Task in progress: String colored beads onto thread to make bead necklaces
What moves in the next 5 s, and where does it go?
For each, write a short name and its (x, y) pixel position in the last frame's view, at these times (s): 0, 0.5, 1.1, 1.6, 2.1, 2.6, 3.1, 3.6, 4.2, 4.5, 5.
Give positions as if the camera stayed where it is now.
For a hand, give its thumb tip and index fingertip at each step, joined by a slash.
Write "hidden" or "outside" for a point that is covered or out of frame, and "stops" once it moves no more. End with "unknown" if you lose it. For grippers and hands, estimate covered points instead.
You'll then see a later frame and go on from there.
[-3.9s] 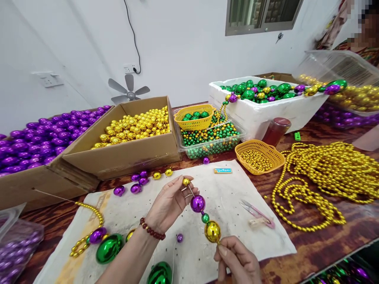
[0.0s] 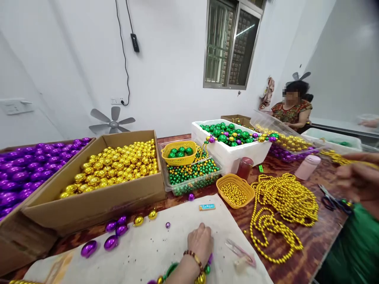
long needle with thread: hidden hidden (243, 196) (227, 209) (210, 219) (202, 225) (202, 222) (201, 223) (197, 226) stops
large green bead: hidden hidden hidden (203, 197) (194, 195) (189, 189) (191, 191) (192, 196) (184, 193) (189, 197) (189, 200)
left hand: (209, 238)/(210, 237) (185, 146)/(184, 146) (192, 146)/(189, 142) (204, 197)/(204, 187) (193, 194)/(193, 187) (184, 184)/(189, 185) (188, 188)/(188, 183) (190, 196)/(189, 187) (179, 192)/(182, 184) (185, 196)/(186, 187) (184, 198)/(186, 189)

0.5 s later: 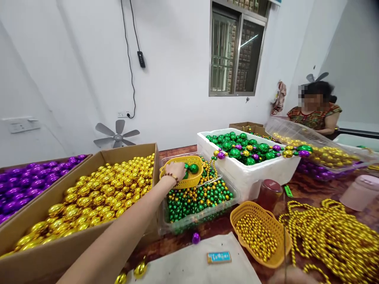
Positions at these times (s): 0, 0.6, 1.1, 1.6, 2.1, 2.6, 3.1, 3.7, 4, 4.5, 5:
long needle with thread: hidden (286, 269) outside outside outside outside outside outside outside outside outside
large green bead: hidden hidden (213, 265) (197, 259) (191, 244) (193, 253) (193, 269) (182, 258) (190, 268) (189, 271) (179, 249)
left hand: (189, 165)/(187, 165) (197, 165)/(194, 159) (215, 266)/(214, 241) (196, 260)/(196, 239) (183, 235)/(191, 234) (187, 248)/(189, 234) (190, 270)/(189, 244) (173, 256)/(179, 237) (182, 266)/(186, 242) (180, 268)/(185, 245) (168, 245)/(176, 229)

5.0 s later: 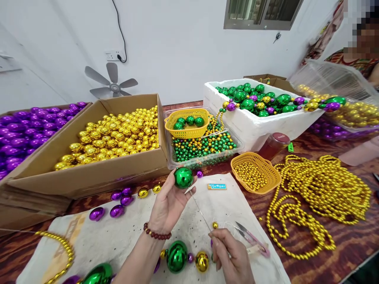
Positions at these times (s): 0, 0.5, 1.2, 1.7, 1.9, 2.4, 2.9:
long needle with thread: (201, 212) (204, 211) (198, 214) (198, 212) (197, 212) (191, 212) (196, 215)
large green bead: (184, 177) (192, 186) (180, 180) (183, 184) (184, 188) (177, 186) (180, 185)
left hand: (174, 174)/(181, 165) (182, 184)/(190, 172) (172, 178)/(176, 171) (174, 182)/(181, 170) (174, 186)/(182, 173) (172, 181)/(176, 173) (171, 180)/(179, 171)
right hand: (217, 238)/(210, 244) (212, 227)/(206, 231) (211, 234)/(205, 241) (207, 230)/(202, 235) (206, 227)/(200, 231) (201, 230)/(198, 239) (206, 235)/(202, 243)

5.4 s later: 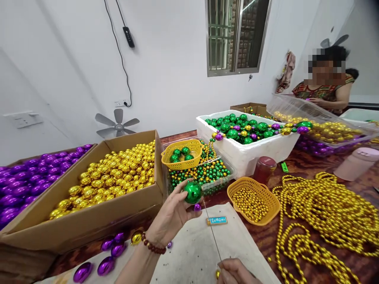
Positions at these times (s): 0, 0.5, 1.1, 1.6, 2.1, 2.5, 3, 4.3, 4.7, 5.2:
long needle with thread: hidden hidden (199, 247) (199, 246) (200, 245) (197, 244) (194, 244) (193, 245) (188, 217) (206, 215)
large green bead: (192, 192) (179, 202) (180, 201) (180, 202) (185, 209) (184, 216) (181, 213) (180, 217) (191, 229) (212, 235)
left hand: (188, 190)/(192, 179) (173, 197)/(179, 188) (172, 195)/(181, 193) (173, 195)/(181, 191) (176, 204)/(185, 193) (175, 210)/(184, 197) (176, 209)/(181, 198) (175, 215)/(179, 201) (186, 225)/(189, 209) (191, 243)/(193, 224)

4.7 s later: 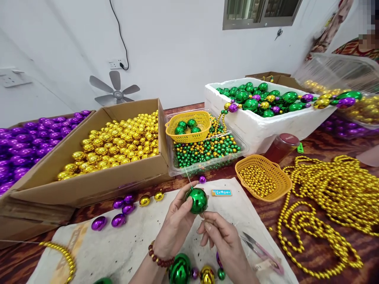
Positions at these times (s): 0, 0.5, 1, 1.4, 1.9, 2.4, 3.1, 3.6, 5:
long needle with thread: (193, 189) (211, 187) (198, 209) (195, 209) (191, 207) (193, 208) (233, 152) (289, 88) (182, 204)
large green bead: (196, 200) (216, 206) (203, 216) (205, 221) (202, 220) (207, 223) (203, 237) (203, 235) (200, 226)
small purple bead: hidden hidden (176, 194) (174, 190) (183, 199) (202, 216) hidden hidden (191, 221)
left hand: (192, 197)/(195, 183) (196, 212)/(197, 195) (175, 196)/(180, 192) (171, 189)/(176, 186) (179, 194)/(184, 192) (185, 198)/(191, 196) (212, 226)/(220, 214) (201, 219)/(206, 212) (163, 198)/(162, 194)
right hand: (208, 221)/(201, 221) (222, 217)/(221, 224) (214, 224)/(214, 234) (219, 230)/(221, 242) (215, 226)/(216, 237) (217, 217)/(214, 218) (210, 186)/(205, 186) (255, 114)/(232, 116) (189, 234)/(185, 234)

